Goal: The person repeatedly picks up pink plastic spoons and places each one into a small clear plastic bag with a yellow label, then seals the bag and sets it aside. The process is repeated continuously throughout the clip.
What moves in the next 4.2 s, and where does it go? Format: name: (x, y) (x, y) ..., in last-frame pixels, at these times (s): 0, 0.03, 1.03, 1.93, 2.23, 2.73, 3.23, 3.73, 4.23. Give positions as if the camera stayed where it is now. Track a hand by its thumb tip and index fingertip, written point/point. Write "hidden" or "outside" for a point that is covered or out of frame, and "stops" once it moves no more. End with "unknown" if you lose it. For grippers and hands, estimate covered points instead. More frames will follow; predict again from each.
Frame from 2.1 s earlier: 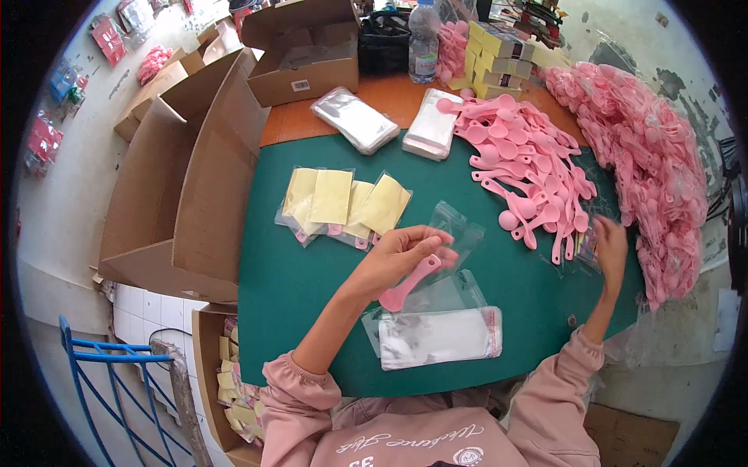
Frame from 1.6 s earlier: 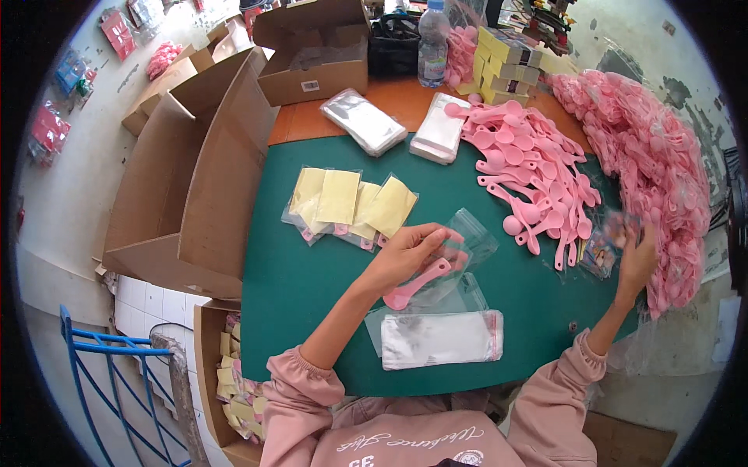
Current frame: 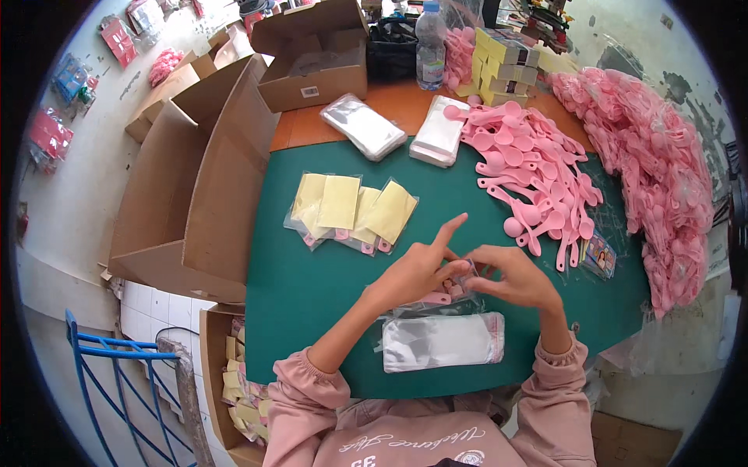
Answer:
clear plastic bag: (438, 298) (438, 298) (447, 213) (445, 221) (444, 219) (446, 222) (449, 225) stops
pink plastic spoon: (432, 298) (432, 298) (445, 233) (449, 239) (450, 241) (453, 242) (455, 244) (457, 250) (458, 256)
printed card with yellow back: (456, 288) (456, 289) (450, 202) (447, 207) (445, 204) (447, 208) (450, 214) (451, 214) (450, 225)
left hand: (464, 264)/(465, 220) (464, 265)/(464, 220) (425, 243)/(428, 236) (428, 260)/(422, 237) (424, 260)/(419, 237) (421, 253)/(420, 237) (431, 258)/(437, 248) (431, 261)/(438, 251) (433, 265)/(429, 260)
right hand: (471, 280)/(476, 270) (472, 281)/(475, 269) (460, 255)/(462, 235) (460, 229)/(454, 215) (445, 254)/(444, 239) (432, 269)/(435, 263) (575, 210)/(574, 209) (463, 257)/(464, 244) (466, 263)/(472, 258)

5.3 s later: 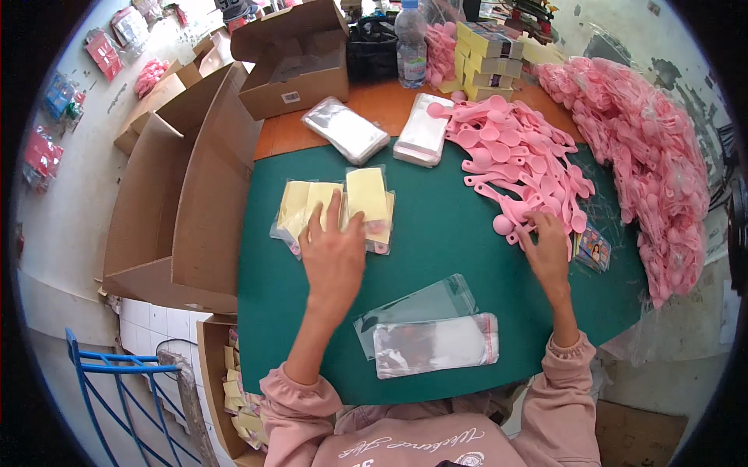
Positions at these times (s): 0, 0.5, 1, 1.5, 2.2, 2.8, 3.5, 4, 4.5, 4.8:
clear plastic bag: (414, 308) (436, 298) (422, 291) (417, 296) (426, 288) (423, 274) (419, 291) (421, 300) (424, 313) (451, 269)
pink plastic spoon: (522, 228) (507, 218) (472, 230) (462, 238) (414, 299) (407, 296) (408, 301) (400, 309) (415, 320) (444, 278)
printed card with yellow back: (593, 249) (593, 249) (593, 249) (593, 249) (593, 249) (597, 245) (471, 253) (464, 270) (445, 306) (446, 259)
left hand: (370, 235)/(369, 214) (436, 280)/(445, 259) (432, 261)/(436, 248) (433, 264)/(440, 246) (432, 245)/(450, 255) (429, 245)/(444, 254) (438, 254)/(445, 266) (444, 267)/(453, 268) (448, 278)/(439, 231) (416, 285)/(428, 240)
right hand: (521, 228)/(527, 214) (504, 218)/(511, 208) (496, 211)/(500, 198) (487, 222)/(491, 203) (476, 260)/(463, 239) (618, 244)/(625, 243) (494, 230)/(496, 224) (480, 245)/(484, 240) (456, 282)/(462, 270) (474, 254)/(479, 249)

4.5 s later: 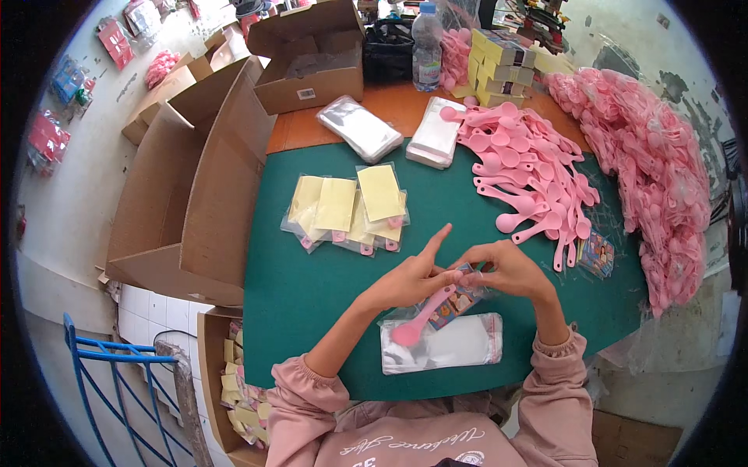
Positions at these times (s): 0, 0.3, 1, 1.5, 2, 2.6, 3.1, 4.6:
clear plastic bag: (435, 309) (463, 266) (449, 256) (444, 236) (444, 235) (448, 240) (449, 236) (411, 216)
pink plastic spoon: (422, 318) (453, 277) (463, 271) (460, 261) (456, 251) (457, 253) (457, 246) (420, 245)
printed card with yellow back: (453, 304) (457, 257) (447, 236) (444, 221) (444, 221) (447, 219) (445, 216) (410, 212)
left hand: (457, 278)/(449, 231) (425, 283)/(438, 240) (432, 263)/(420, 240) (430, 273)/(417, 231) (435, 267)/(417, 235) (437, 268)/(436, 240) (435, 261)/(437, 245) (414, 257)/(416, 235)
right hand: (464, 282)/(470, 270) (483, 255)/(487, 250) (464, 289)/(453, 262) (441, 290)/(439, 273) (437, 292)/(441, 283) (588, 213)/(586, 203) (462, 267)/(464, 245) (518, 226)/(507, 205)

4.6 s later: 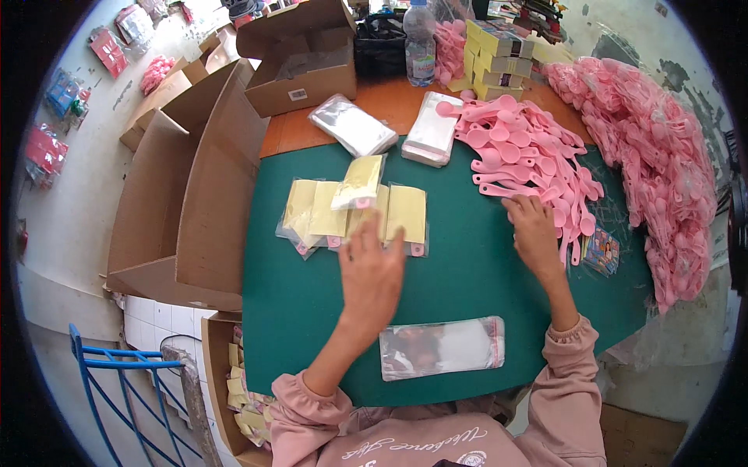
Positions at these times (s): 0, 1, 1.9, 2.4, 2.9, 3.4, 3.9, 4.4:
clear plastic bag: (442, 347) (445, 315) (441, 301) (444, 294) (445, 293) (454, 282) (438, 264) (439, 278)
pink plastic spoon: hidden (495, 277) (485, 256) (478, 246) (484, 245) (463, 274) (413, 294) (412, 301)
left hand: (409, 260)/(409, 237) (449, 293)/(442, 286) (434, 271)/(436, 271) (433, 267)/(435, 259) (438, 270)/(442, 263) (446, 276)/(458, 279) (431, 243)/(450, 253) (440, 258)/(453, 267)
right hand: (517, 223)/(506, 201) (514, 273)/(507, 264) (498, 237)/(512, 222) (507, 234)/(524, 223) (513, 229)/(530, 221) (481, 249)/(496, 236) (593, 223)/(589, 221) (615, 229)/(619, 227)

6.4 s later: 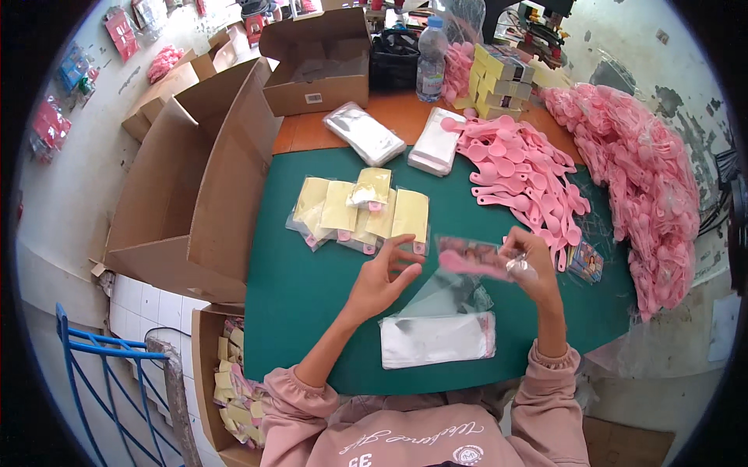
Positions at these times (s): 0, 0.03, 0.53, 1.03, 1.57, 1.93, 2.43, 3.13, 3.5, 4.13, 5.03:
clear plastic bag: (482, 259) (485, 255) (440, 266) (450, 251) (448, 251) (443, 260) (440, 253) (445, 253) (444, 257) (441, 255) hidden
pink plastic spoon: (471, 266) (475, 259) (452, 288) (461, 262) (457, 267) (452, 275) (448, 270) (454, 274) (453, 282) (449, 282) hidden
printed card with yellow back: (470, 251) (474, 245) (441, 251) (449, 232) (447, 236) (445, 240) (441, 235) (447, 238) (447, 243) (444, 242) hidden
left hand: (424, 285)/(428, 253) (423, 275)/(422, 243) (432, 288)/(423, 251) (428, 291)/(424, 258) (427, 284)/(419, 254) (430, 292)/(421, 255) (435, 288)/(438, 270) (425, 290)/(427, 276) (434, 287)/(425, 284) (426, 280)/(425, 261) (348, 170)/(335, 171)
right hand: (489, 264)/(491, 256) (488, 259)/(492, 251) (457, 292)/(448, 271) (449, 303)/(447, 285) (436, 307)/(441, 298) (455, 319)/(461, 309) (491, 285)/(495, 256) (465, 287)/(466, 280) (462, 283)/(462, 284) (459, 282)/(458, 267) (385, 197)/(400, 176)

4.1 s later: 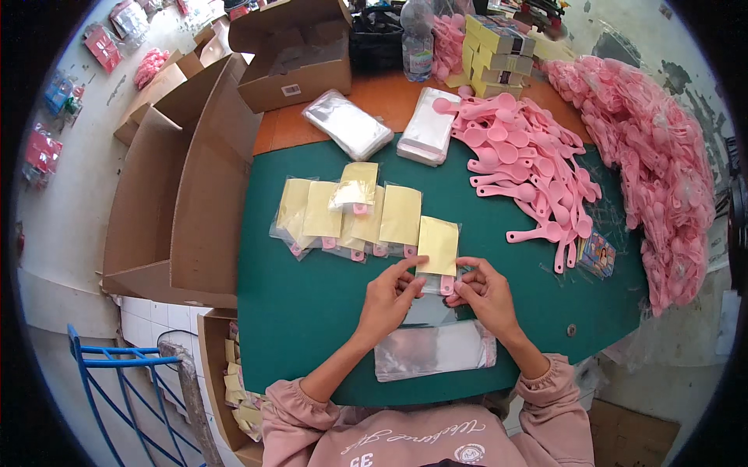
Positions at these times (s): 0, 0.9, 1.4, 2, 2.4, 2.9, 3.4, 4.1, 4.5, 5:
clear plastic bag: (356, 186) (367, 177) (329, 185) hidden hidden hidden hidden hidden hidden hidden
printed card with yellow back: (356, 183) (369, 173) (329, 182) hidden hidden hidden hidden hidden hidden hidden
bunch of yellow spoon packets: (345, 216) (360, 212) (332, 229) (286, 298) (227, 382) (242, 382) hidden hidden hidden hidden
pink plastic spoon: (535, 233) (535, 233) (535, 233) (535, 233) (535, 233) (535, 233) (525, 233) (482, 255) (485, 247) (459, 269)
clear plastic bag: hidden (417, 314) (417, 314) (417, 314) (417, 314) (417, 314) (417, 314) (431, 281) (427, 304) (433, 305)
left hand: (422, 282)/(420, 262) (331, 166)/(320, 167) (313, 208)/(329, 208) (249, 320)/(267, 290) (237, 400)/(227, 390) (262, 378)/(254, 382) (253, 279)/(252, 271) (436, 258)/(436, 257) (443, 275)/(440, 254) (449, 266)/(458, 259)
right hand: (458, 283)/(457, 266) (374, 193)/(389, 167) (335, 238)/(346, 180) (346, 270)/(353, 216) (547, 273)/(525, 254) (545, 286)/(526, 268) (525, 240)/(518, 225) (492, 237)/(496, 224) (517, 224)/(523, 216) (487, 237)/(501, 235)

